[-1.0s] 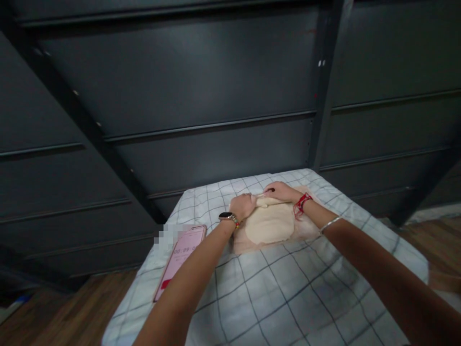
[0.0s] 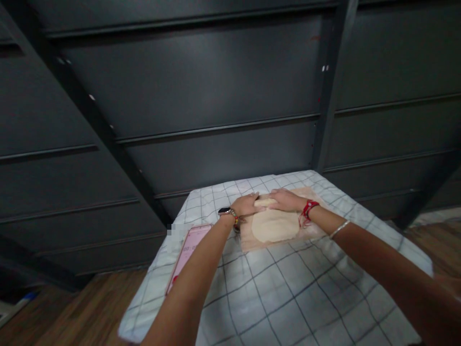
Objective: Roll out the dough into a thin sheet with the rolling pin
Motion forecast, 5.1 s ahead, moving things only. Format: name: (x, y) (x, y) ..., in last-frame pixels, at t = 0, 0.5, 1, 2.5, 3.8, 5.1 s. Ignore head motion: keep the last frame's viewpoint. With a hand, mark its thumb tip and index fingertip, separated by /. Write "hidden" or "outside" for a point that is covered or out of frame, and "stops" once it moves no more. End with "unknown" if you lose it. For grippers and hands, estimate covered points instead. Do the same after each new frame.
wooden rolling pin: (265, 203) (268, 200) (263, 191) hidden (240, 210) (240, 210)
left hand: (265, 210)/(260, 196) (264, 208)/(264, 198) (262, 195)/(259, 202) unknown
right hand: (269, 206)/(269, 202) (280, 206)/(271, 197) (274, 198)/(266, 189) (273, 200)/(270, 198) (279, 200)/(274, 205) (286, 204)/(271, 205)

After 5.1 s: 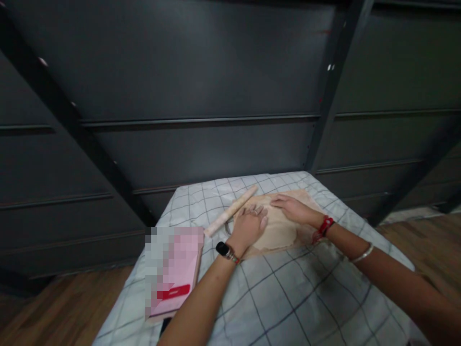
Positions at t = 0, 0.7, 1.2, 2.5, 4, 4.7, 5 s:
right hand: (283, 210)/(267, 209) (278, 209)/(266, 210) (285, 206)/(271, 203) (290, 206)/(275, 199) (290, 209)/(276, 205) (290, 199)/(276, 194) (288, 205)/(274, 203)

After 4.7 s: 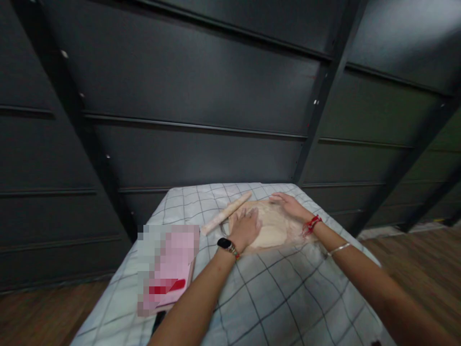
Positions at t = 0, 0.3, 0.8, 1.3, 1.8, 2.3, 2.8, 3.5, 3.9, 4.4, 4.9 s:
left hand: (260, 221)/(258, 211) (260, 221)/(258, 211) (260, 222)/(256, 211) (260, 220)/(256, 210) (255, 218)/(251, 206) (242, 211)/(241, 199) (248, 215)/(249, 208) (248, 218)/(249, 219) (252, 218)/(254, 216) stops
right hand: (280, 205)/(268, 199) (278, 211)/(266, 209) (276, 211)/(262, 206) (273, 211)/(260, 207) (268, 212)/(256, 208) (263, 214)/(253, 213) (263, 207)/(252, 205) (270, 214)/(256, 212) (273, 213)/(257, 210) (269, 214)/(253, 212) (274, 214)/(259, 211)

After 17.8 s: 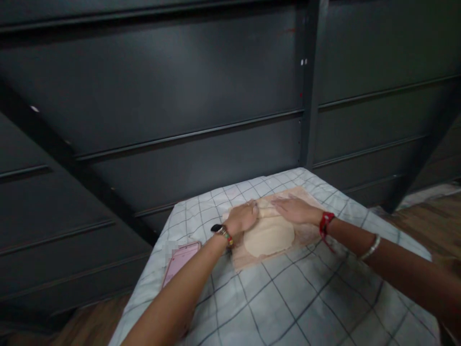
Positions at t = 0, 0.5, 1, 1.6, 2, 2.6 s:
wooden rolling pin: (267, 211) (268, 204) (264, 222) (264, 218) (263, 221) (260, 226)
left hand: (257, 206)/(258, 205) (258, 203)/(256, 199) (262, 231)/(257, 215) (247, 209)/(247, 202) (249, 211)/(253, 202) (246, 215)/(251, 207)
right hand: (274, 205)/(268, 204) (274, 201)/(270, 203) (282, 227)/(274, 216) (272, 212)/(265, 208) (275, 219)/(266, 214) (272, 235)/(267, 222)

